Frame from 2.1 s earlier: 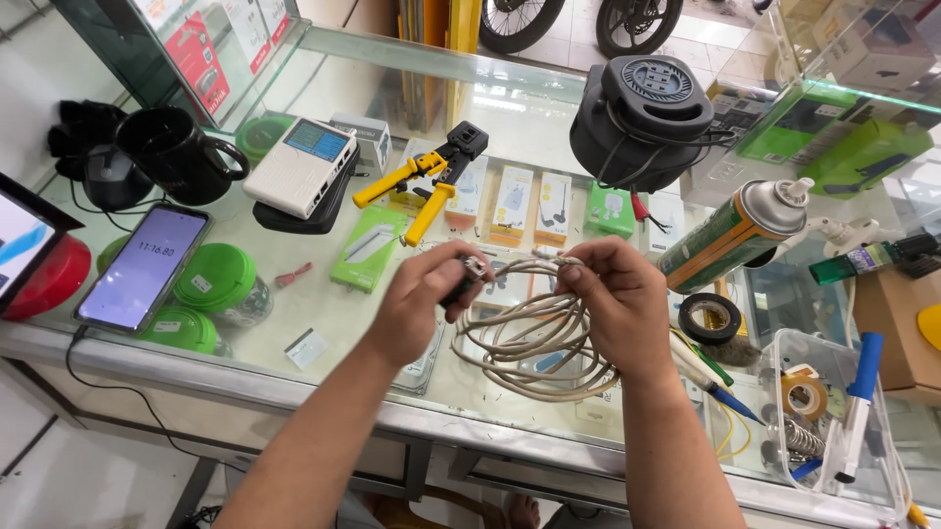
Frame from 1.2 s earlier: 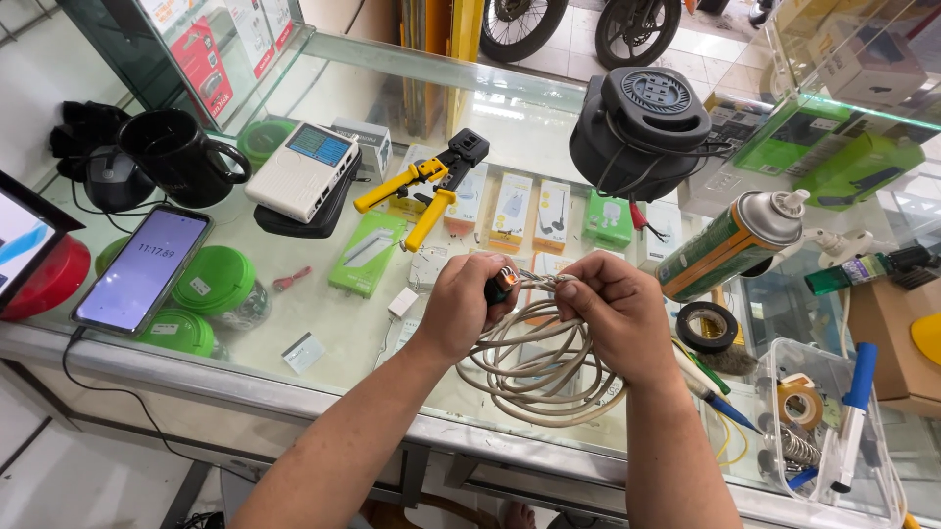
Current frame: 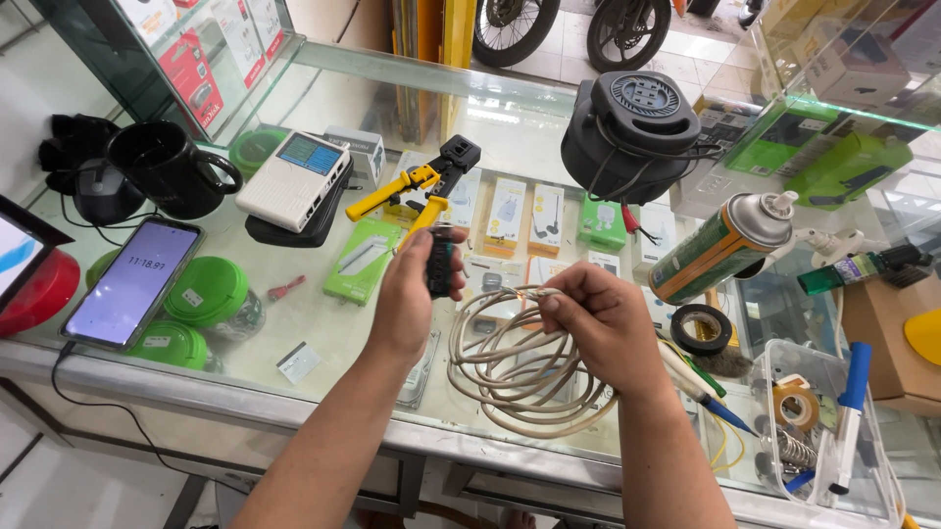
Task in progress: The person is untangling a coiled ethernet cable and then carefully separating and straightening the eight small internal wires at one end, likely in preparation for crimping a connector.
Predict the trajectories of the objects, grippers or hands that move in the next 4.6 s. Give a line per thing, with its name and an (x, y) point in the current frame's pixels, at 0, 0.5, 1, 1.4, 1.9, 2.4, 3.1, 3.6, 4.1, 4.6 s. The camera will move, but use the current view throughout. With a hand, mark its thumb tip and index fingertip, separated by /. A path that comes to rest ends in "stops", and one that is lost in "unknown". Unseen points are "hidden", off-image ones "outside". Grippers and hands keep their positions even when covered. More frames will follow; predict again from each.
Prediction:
coiled grey ethernet cable: (526, 363) (530, 366) (540, 370) (540, 345) (532, 364) (531, 366) (533, 345) (521, 335) (523, 325) (548, 307)
teal lighter: (440, 263) (426, 266) (482, 321) (496, 299) (503, 298) (509, 298) (444, 280) (332, 271) (329, 303) (325, 310)
left hand: (425, 233)/(462, 240) (412, 243)/(445, 240) (483, 291)/(484, 344) (495, 272)/(493, 319) (515, 262)/(508, 314) (502, 265)/(517, 314) (396, 228)/(471, 282) (328, 281)/(333, 266) (321, 320)/(326, 310) (548, 387)/(513, 216)
right hand: (544, 297)/(539, 293) (569, 310)/(568, 309) (546, 298)/(537, 287) (565, 272)/(561, 247) (560, 281)/(537, 293) (548, 288)/(529, 299) (557, 288)/(538, 296) (556, 288)/(541, 289) (578, 281)/(555, 284) (593, 257)/(573, 250)

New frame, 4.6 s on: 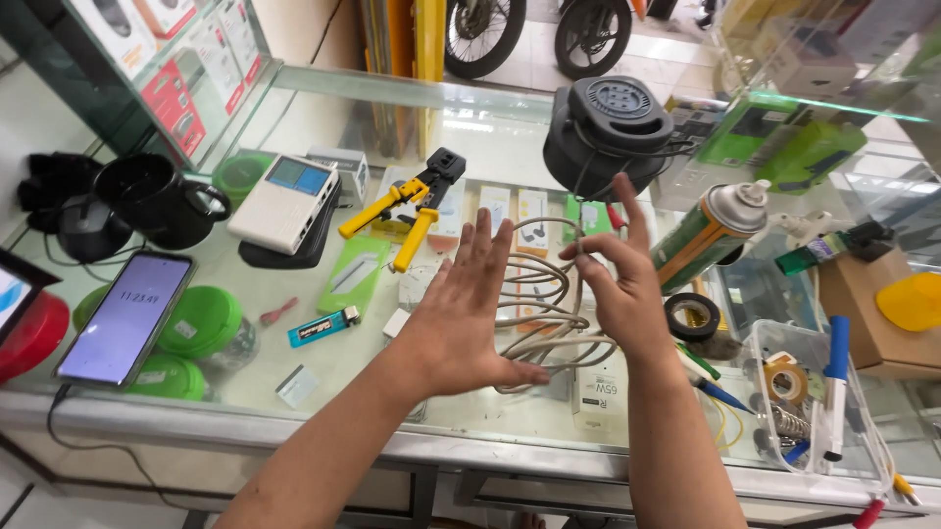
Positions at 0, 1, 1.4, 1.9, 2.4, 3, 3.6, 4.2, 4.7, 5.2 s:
coiled grey ethernet cable: (547, 306) (536, 298) (559, 303) (529, 296) (548, 296) (540, 321) (559, 320) (553, 325) (542, 309) (536, 313)
left hand: (554, 382)/(507, 222) (501, 277)/(516, 273) (512, 300)/(524, 282) (471, 293)/(503, 253) (533, 244)/(549, 253) (507, 247)/(513, 250) (551, 294)/(556, 302) (562, 307)/(561, 304) (525, 272)/(531, 257) (536, 285)/(538, 268)
right hand: (585, 254)/(566, 250) (603, 252)/(580, 237) (596, 257)/(586, 250) (564, 273)/(565, 255) (557, 282)/(580, 266) (606, 264)/(598, 260) (607, 268)/(602, 249) (571, 293)/(562, 283) (581, 281)/(568, 281) (559, 297)/(552, 294)

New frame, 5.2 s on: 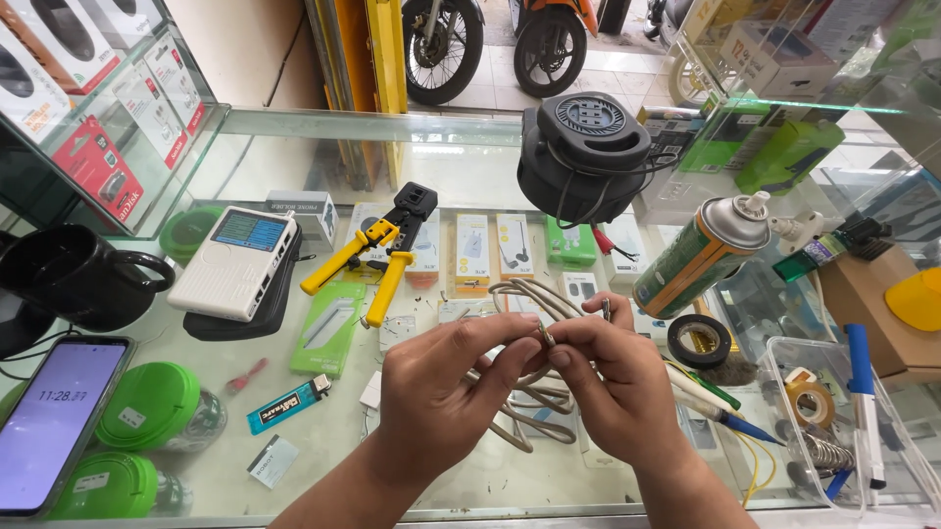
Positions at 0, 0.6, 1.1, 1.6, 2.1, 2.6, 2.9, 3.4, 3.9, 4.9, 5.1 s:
left hand: (529, 345)/(529, 325) (521, 339)/(525, 316) (521, 339)/(533, 307) (516, 344)/(533, 314) (512, 326)/(521, 312) (516, 331)/(528, 293) (515, 336)/(541, 312) (518, 330)/(538, 311) (523, 328)/(513, 330) (520, 369)/(556, 306) (513, 367)/(553, 299)
right hand: (555, 349)/(546, 345) (555, 350)/(539, 345) (551, 357)/(541, 354) (554, 344)/(544, 344) (565, 345)/(558, 339) (557, 350)/(550, 344) (553, 351)/(546, 347) (558, 348)/(555, 342) (564, 344)/(560, 340) (539, 354)/(544, 366) (545, 352)/(545, 358)

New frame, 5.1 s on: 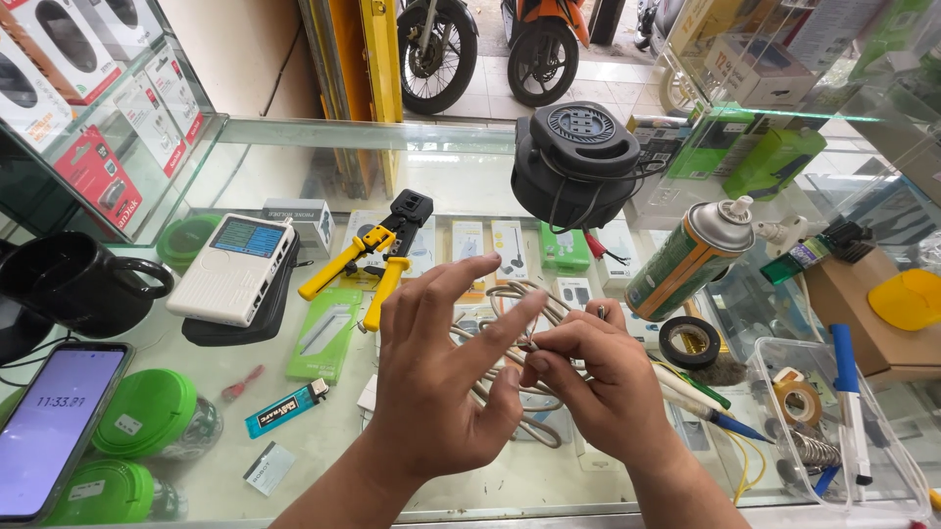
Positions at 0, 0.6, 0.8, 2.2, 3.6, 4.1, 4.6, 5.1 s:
coiled grey ethernet cable: (529, 375) (535, 367) (544, 375) (572, 333) (533, 385) stops
left hand: (505, 366)/(544, 300) (543, 367)/(537, 313) (540, 356)/(534, 360) (571, 387)/(581, 378) (550, 345)/(544, 312) (546, 339)/(539, 312) (536, 337)/(534, 319) (540, 346)/(539, 341)
right hand: (537, 353)/(537, 359) (554, 341)/(545, 330) (586, 365)/(611, 287) (632, 302)/(617, 299) (564, 348)/(546, 346) (557, 348)/(541, 334) (561, 343)/(547, 330) (570, 339)/(555, 338)

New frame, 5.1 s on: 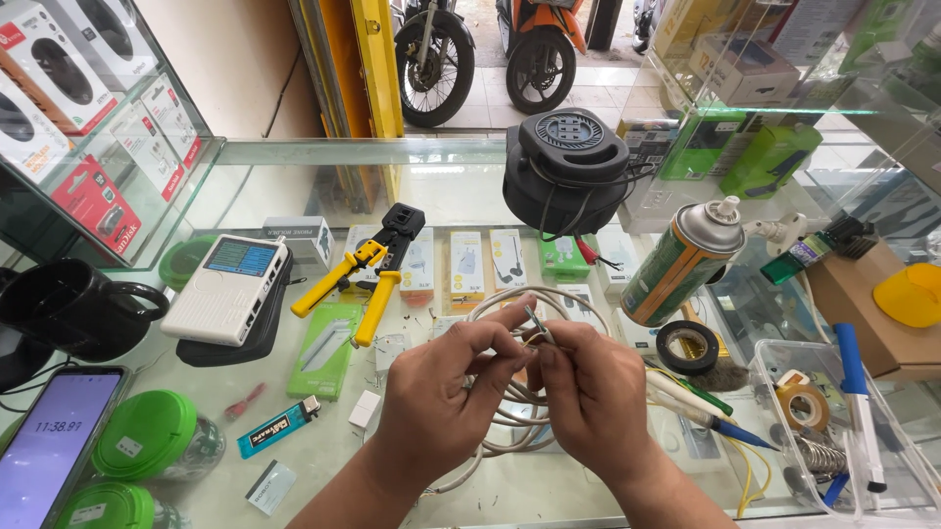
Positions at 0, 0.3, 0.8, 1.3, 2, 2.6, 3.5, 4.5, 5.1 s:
coiled grey ethernet cable: (518, 394) (524, 380) (515, 392) (520, 391) (520, 386) (514, 392) (502, 400) (494, 398) (514, 378)
left hand: (516, 357)/(515, 352) (518, 360)/(502, 340) (504, 349)/(512, 316) (508, 353)/(513, 314) (502, 350)/(512, 327) (505, 350)/(505, 352) (495, 347)/(494, 344) (502, 346)/(514, 358) (518, 366)/(520, 322)
right hand: (550, 348)/(536, 347) (556, 342)/(544, 333) (548, 351)/(529, 344) (549, 350)/(530, 343) (550, 349)/(533, 340) (550, 357)/(529, 346) (537, 373)/(519, 366) (519, 385)/(525, 391) (538, 341)/(537, 337)

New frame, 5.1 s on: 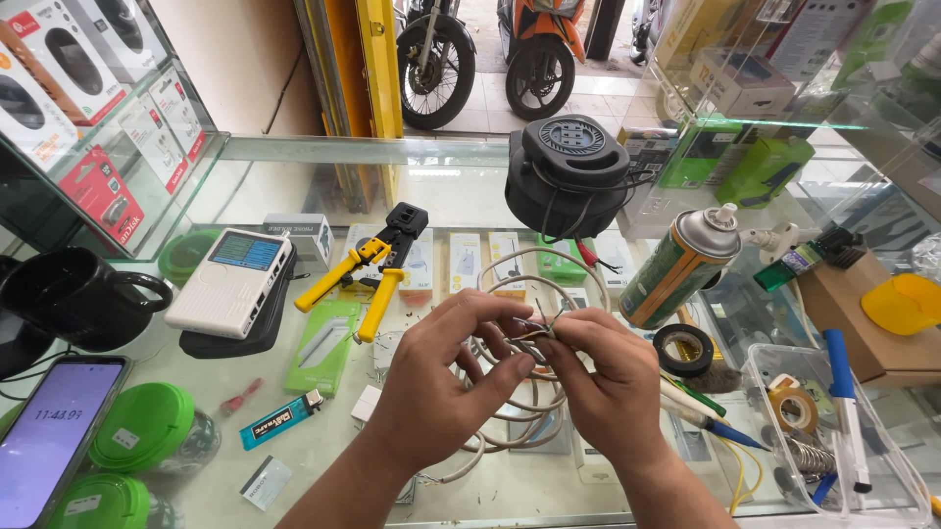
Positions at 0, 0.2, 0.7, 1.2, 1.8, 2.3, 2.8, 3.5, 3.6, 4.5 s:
coiled grey ethernet cable: (522, 375) (520, 371) (527, 356) (518, 365) (512, 376) (512, 381) (508, 369) stops
left hand: (527, 362)/(530, 319) (524, 346)/(525, 298) (548, 372)/(558, 329) (535, 364)/(550, 361) (533, 373)/(543, 341) (529, 359)/(544, 341) (509, 356)/(524, 359) (516, 342)/(516, 332) (511, 338)/(514, 333) (477, 312)/(485, 260)
right hand: (545, 339)/(543, 336) (542, 344)/(549, 346) (538, 359)/(536, 365) (521, 366)/(515, 371) (521, 368)/(546, 389) (520, 364)/(522, 379) (497, 376)/(501, 387) (518, 358)/(522, 369) (515, 360)/(521, 369) (549, 317)/(540, 320)

